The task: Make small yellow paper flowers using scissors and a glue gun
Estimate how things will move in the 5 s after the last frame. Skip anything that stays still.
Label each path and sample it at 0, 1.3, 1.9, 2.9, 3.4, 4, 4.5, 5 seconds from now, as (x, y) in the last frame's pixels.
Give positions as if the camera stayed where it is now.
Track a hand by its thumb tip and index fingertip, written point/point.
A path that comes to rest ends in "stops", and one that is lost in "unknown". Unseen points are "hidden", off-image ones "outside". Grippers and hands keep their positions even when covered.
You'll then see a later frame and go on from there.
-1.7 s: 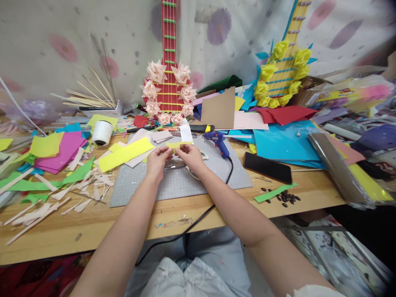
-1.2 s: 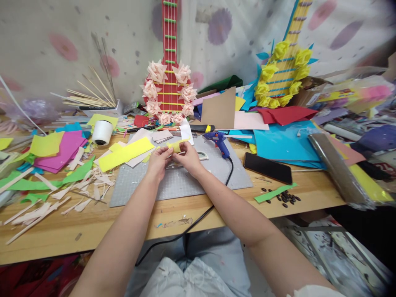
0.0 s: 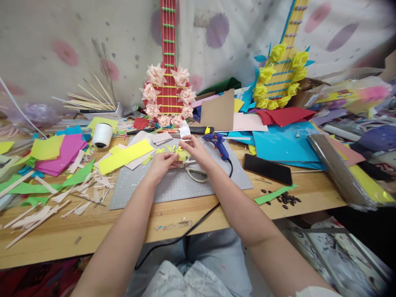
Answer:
white-handled scissors: (189, 170) (189, 170) (185, 167) (180, 157) (175, 157) (182, 160) (184, 161) (186, 161)
small yellow paper strip: (179, 154) (173, 157) (152, 148) (152, 147) (157, 149) (163, 152) (165, 155) (165, 156)
left hand: (181, 155)/(179, 157) (175, 158)/(172, 157) (152, 149)/(150, 149) (149, 149)/(149, 149) (157, 150)/(157, 150) (165, 154)/(165, 154) (168, 156)/(168, 156) (167, 157)/(167, 158)
right hand: (181, 143)/(183, 141) (184, 148)/(186, 147) (198, 172)/(195, 168) (179, 165)/(185, 163) (172, 161)/(181, 166) (182, 169)/(189, 169) (183, 168)/(191, 170) (186, 168)/(195, 170)

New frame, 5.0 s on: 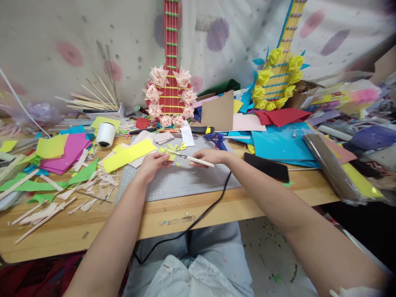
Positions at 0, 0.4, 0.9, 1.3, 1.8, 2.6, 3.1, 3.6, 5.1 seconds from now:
white-handled scissors: (191, 158) (192, 156) (190, 159) (202, 157) stops
left hand: (171, 156)/(170, 156) (171, 155)/(170, 156) (164, 149)/(164, 150) (173, 152)/(172, 152) (177, 155)/(177, 155) (174, 151)/(175, 153) (174, 151)/(175, 153) (171, 150)/(173, 150) (171, 149)/(171, 149)
right hand: (189, 166)/(197, 167) (188, 164)/(197, 165) (197, 161)/(196, 156) (173, 148)/(174, 145) (173, 153)/(175, 146) (177, 154)/(170, 146) (179, 153)/(176, 140) (173, 146)/(176, 154) (171, 150)/(172, 150)

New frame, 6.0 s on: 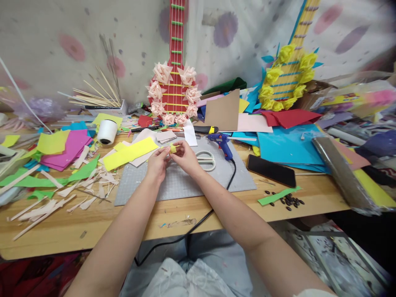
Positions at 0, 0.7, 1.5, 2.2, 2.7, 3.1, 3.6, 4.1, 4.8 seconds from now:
blue hot glue gun: (222, 142) (222, 142) (222, 142) (222, 142) (222, 142) (222, 142) (222, 142) (229, 133) (195, 151)
right hand: (170, 155)/(174, 146) (173, 151)/(176, 149) (175, 148)/(174, 153) (172, 154)/(172, 153) (173, 154)/(177, 151) (171, 154)/(177, 149) (225, 153)/(234, 157) (223, 138)/(221, 139) (190, 156)/(192, 157)

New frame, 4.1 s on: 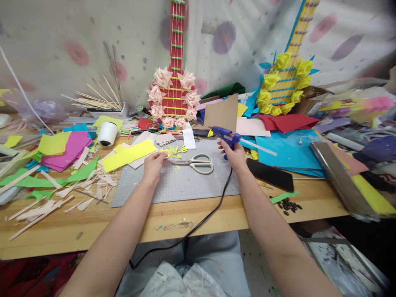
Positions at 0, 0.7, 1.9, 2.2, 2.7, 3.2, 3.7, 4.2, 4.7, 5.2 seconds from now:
blue hot glue gun: (226, 137) (192, 154) (191, 154) (190, 156) (191, 154) (190, 155) (190, 153) (209, 143) (221, 148) (224, 149)
right hand: (221, 141)/(220, 142) (188, 159)/(190, 160) (188, 161)/(188, 158) (187, 162)/(187, 159) (188, 161)/(188, 157) (188, 162)/(189, 160) (187, 160)/(188, 156) (204, 148)/(208, 152) (218, 156)/(224, 153) (180, 157)/(183, 149)

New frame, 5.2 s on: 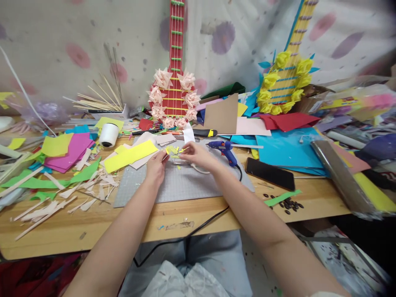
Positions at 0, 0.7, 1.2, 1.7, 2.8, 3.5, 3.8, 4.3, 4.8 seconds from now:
right hand: (181, 157)/(184, 150) (171, 156)/(176, 150) (168, 156)/(176, 151) (170, 156)/(176, 150) (171, 157)/(178, 151) (171, 159)/(175, 152) (171, 157)/(176, 152) (196, 157)/(194, 156) (205, 166)/(198, 162)

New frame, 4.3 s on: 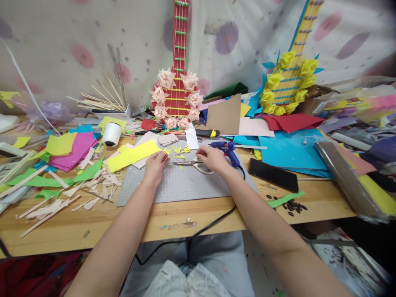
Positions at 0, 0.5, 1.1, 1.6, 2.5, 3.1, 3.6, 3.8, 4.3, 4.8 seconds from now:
white-handled scissors: (196, 164) (195, 163) (190, 158) (188, 157) (188, 157) (196, 158) (202, 165) (201, 167) (195, 168) (194, 169)
right hand: (199, 157)/(196, 156) (207, 166)/(201, 162) (189, 168)/(195, 159) (189, 168)/(198, 160) (191, 163)/(198, 156) (197, 165)/(204, 160) (203, 171)/(209, 165) (204, 174)/(207, 166) (203, 171)/(199, 165) (176, 162)/(177, 161)

